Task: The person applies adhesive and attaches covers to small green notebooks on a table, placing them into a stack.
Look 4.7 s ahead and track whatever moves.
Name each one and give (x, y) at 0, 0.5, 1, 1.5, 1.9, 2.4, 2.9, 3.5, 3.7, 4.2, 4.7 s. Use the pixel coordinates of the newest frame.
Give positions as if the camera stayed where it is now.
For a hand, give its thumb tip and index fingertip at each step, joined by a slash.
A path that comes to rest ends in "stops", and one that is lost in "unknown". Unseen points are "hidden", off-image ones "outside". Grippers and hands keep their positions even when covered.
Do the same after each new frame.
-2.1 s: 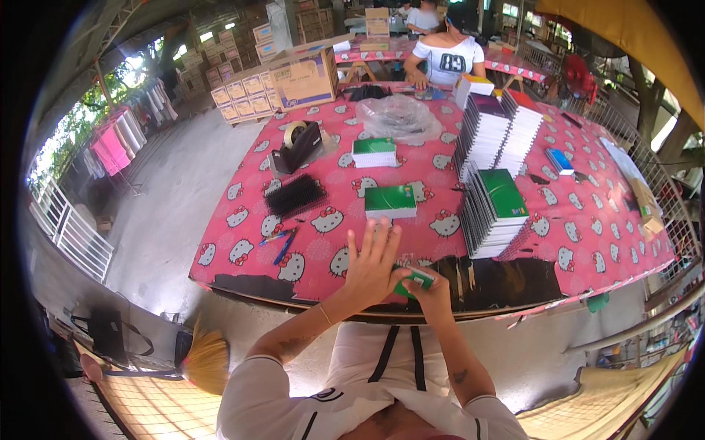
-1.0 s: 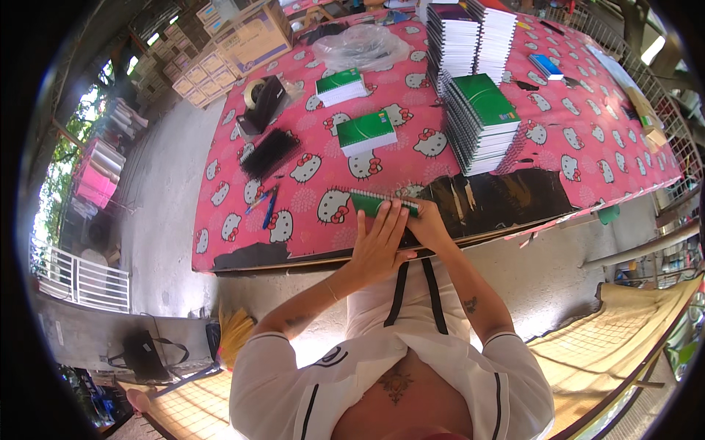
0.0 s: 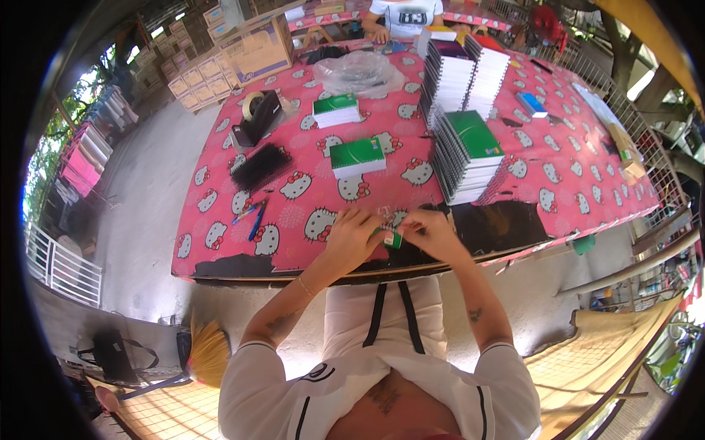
small green notebook: (387, 236) (391, 220) (481, 127) (472, 130) stops
small green notebook: (357, 153) (357, 153) (357, 153) (359, 152) (362, 149) (361, 148) (359, 148) (354, 154) (372, 209) (369, 215) (378, 215)
black spiral coil: hidden hidden hidden hidden hidden hidden hidden hidden hidden (257, 170) (333, 209)
left hand: (385, 234)/(381, 221) (380, 225)/(379, 214) (468, 116)/(470, 100) (359, 163)/(362, 153) (356, 161)/(358, 155) (353, 157)/(356, 154) (352, 152)/(353, 150) (348, 163)/(350, 154) (361, 208)/(365, 193) (273, 173)/(271, 166) (337, 209)/(337, 200)
right hand: (402, 230)/(404, 227) (406, 224)/(412, 207) (490, 134)/(492, 117) (463, 159)/(462, 141) (392, 180)/(393, 168) (381, 169)/(384, 154) (386, 163)/(383, 148) (380, 165)/(393, 134) (381, 211)/(386, 184) (383, 215)/(382, 206) (389, 218)/(386, 209)

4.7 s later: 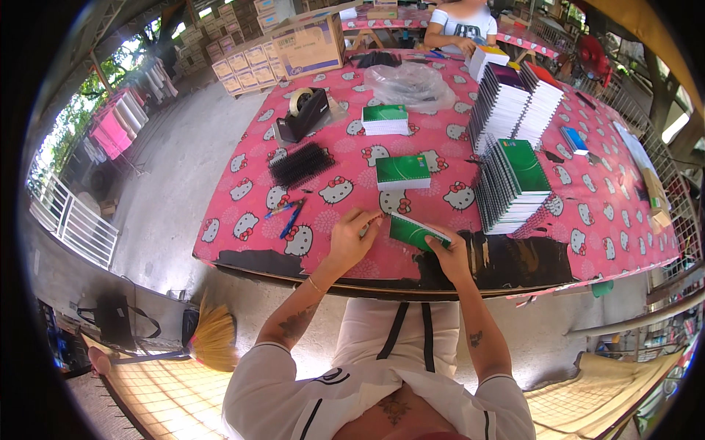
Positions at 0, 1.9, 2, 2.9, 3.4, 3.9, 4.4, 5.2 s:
small green notebook: (418, 233) (414, 237) (414, 237) (418, 246) (415, 253) (421, 251) (413, 249) (398, 249)
black spiral coil: (373, 220) (377, 218) (377, 218) (388, 216) (388, 225) (400, 226) (389, 232) (391, 238)
left hand: (377, 221)/(379, 212) (383, 222)/(382, 215) (384, 223)/(384, 216) (401, 232)/(398, 208) (392, 230)/(389, 222) (413, 248)/(400, 208) (391, 238)/(390, 227) (385, 246)/(385, 235)
right hand: (427, 237)/(425, 227) (424, 242)/(421, 231) (424, 242)/(421, 231) (422, 250)/(421, 239) (424, 254)/(423, 243) (420, 254)/(420, 243) (421, 250)/(419, 239) (401, 248)/(400, 234)

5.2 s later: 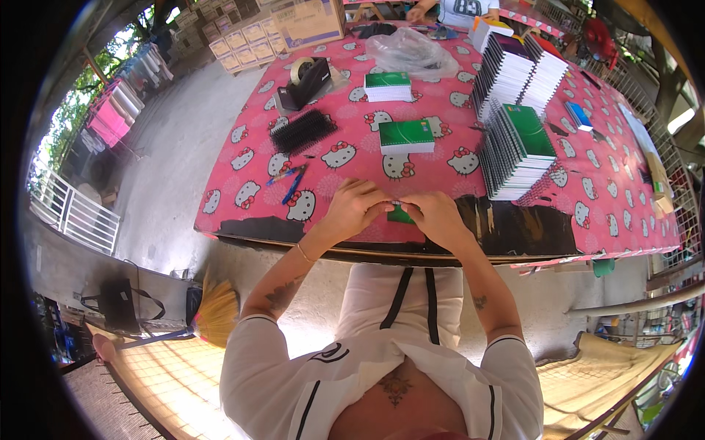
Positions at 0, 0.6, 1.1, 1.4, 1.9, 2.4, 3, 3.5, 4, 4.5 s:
small green notebook: (401, 212) (416, 216) (417, 218) (414, 216) (409, 213) (425, 229) (427, 205) (422, 205) (424, 204) (475, 186)
blue-handled pliers: (291, 180) (291, 180) (291, 180) (291, 180) (291, 180) (291, 180) (340, 201) (397, 225) (364, 208) (352, 205)
black spiral coil: (393, 201) (390, 196) (408, 206) (412, 210) hidden hidden hidden hidden hidden (484, 172)
left hand: (388, 210)/(387, 199) (411, 241)/(393, 199) (420, 232)/(405, 184) (424, 243)/(419, 198) (432, 239)/(427, 193) (425, 221)/(425, 211) (311, 182)/(303, 168) (389, 204)/(402, 213) (373, 210)/(372, 196) (459, 170)/(475, 140)
right hand: (404, 211)/(402, 198) (421, 220)/(417, 206) (418, 228)/(414, 211) (419, 226)/(414, 210) (415, 229)/(412, 209) (442, 230)/(438, 208) (424, 201)/(427, 193) (420, 199)/(426, 194) (418, 202)/(424, 195) (489, 196)/(492, 177)

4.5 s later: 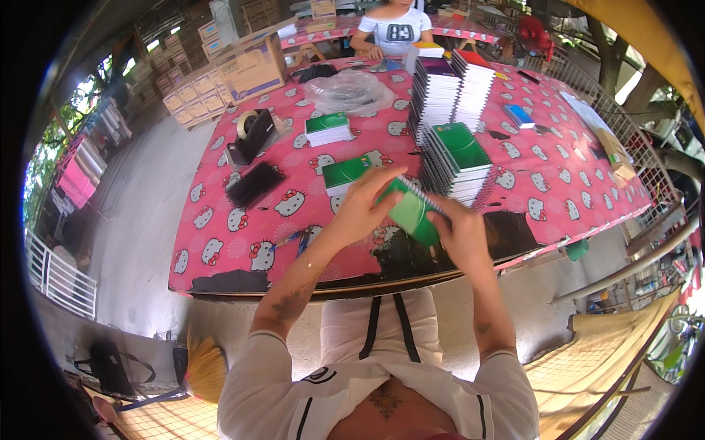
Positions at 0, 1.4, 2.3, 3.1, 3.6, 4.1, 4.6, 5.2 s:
small green notebook: (413, 211) (459, 144) stops
small green notebook: (347, 172) (348, 168) (378, 231) (374, 239) (375, 239) (372, 250) (384, 242) (384, 244)
black spiral coil: hidden hidden (299, 204) (332, 221) (338, 217) (345, 232) (359, 217) (374, 229)
left hand: (397, 199)/(406, 169) (345, 182)/(347, 175) (315, 204)/(314, 195) (346, 231)/(350, 217) (350, 228)/(350, 211) (347, 242)/(347, 229) (378, 254)/(361, 215) (384, 271)/(375, 236)
right hand: (431, 217)/(430, 198) (401, 232)/(398, 216) (387, 235)/(385, 226) (383, 238)/(381, 229) (383, 241)/(382, 232) (381, 249)/(378, 237) (384, 241)/(383, 230) (388, 242)/(389, 230)

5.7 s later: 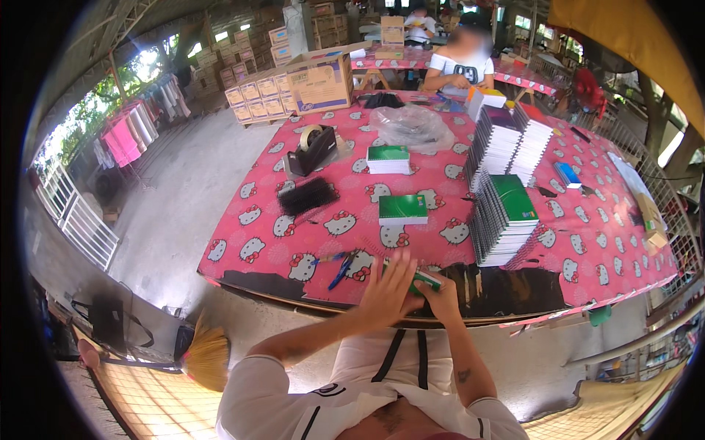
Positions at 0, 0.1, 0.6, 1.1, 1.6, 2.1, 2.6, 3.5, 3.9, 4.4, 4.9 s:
small green notebook: (416, 277) (420, 275) (415, 275) (417, 265) (415, 267) (419, 263) (420, 262) (513, 193) stops
blue-handled pliers: (338, 266) (338, 266) (338, 266) (338, 266) (342, 259) (382, 279) (386, 270) (330, 248) stops
left hand: (421, 304)/(412, 265) (423, 291)/(413, 250) (435, 301)/(428, 259) (413, 281)/(413, 259) (347, 264)/(343, 242) (377, 268)/(387, 264) (392, 275)/(396, 260) (398, 222)/(403, 212) (398, 214)/(400, 210) (396, 206)/(398, 202) (395, 205)/(396, 202)
right hand: (418, 281)/(418, 271) (416, 283)/(415, 271) (418, 285)/(415, 276) (410, 288)/(425, 254) (414, 270)/(415, 260) (412, 266)/(419, 251) (416, 266)/(421, 253) (524, 182)/(535, 170) (439, 251)/(442, 233) (424, 222)/(426, 206) (426, 218)/(420, 205)

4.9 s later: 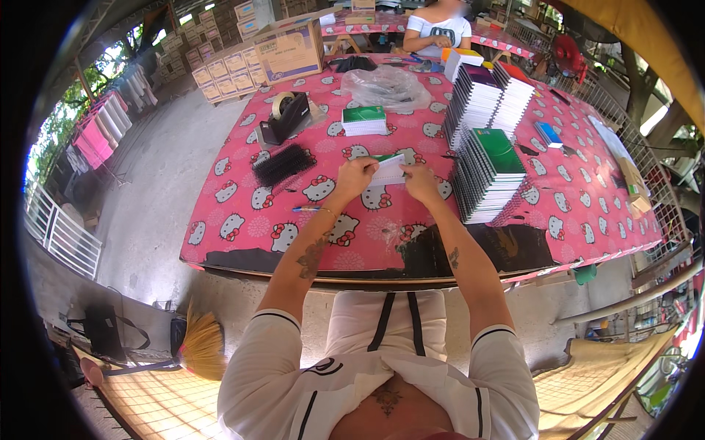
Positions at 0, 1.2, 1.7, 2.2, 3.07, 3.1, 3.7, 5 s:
small green notebook: (386, 165) (409, 213) (401, 214) (400, 217) (405, 227) (405, 226) (404, 238) (402, 236)
black spiral coil: hidden (302, 170) (352, 204) (356, 203) (373, 200) (378, 199) (381, 222) (384, 226)
left hand: (378, 166)/(379, 162) (333, 177)/(333, 166) (361, 206)/(362, 198) (367, 206)/(366, 200) (398, 245)/(381, 206) (398, 244)/(381, 205) (393, 237)/(380, 200) (395, 263)/(383, 221)
right hand: (410, 177)/(403, 164) (419, 217)/(426, 206) (409, 219)/(407, 208) (409, 222)/(405, 214) (408, 229)/(407, 217) (407, 230)/(406, 218) (401, 237)/(398, 225) (400, 241)/(395, 224)

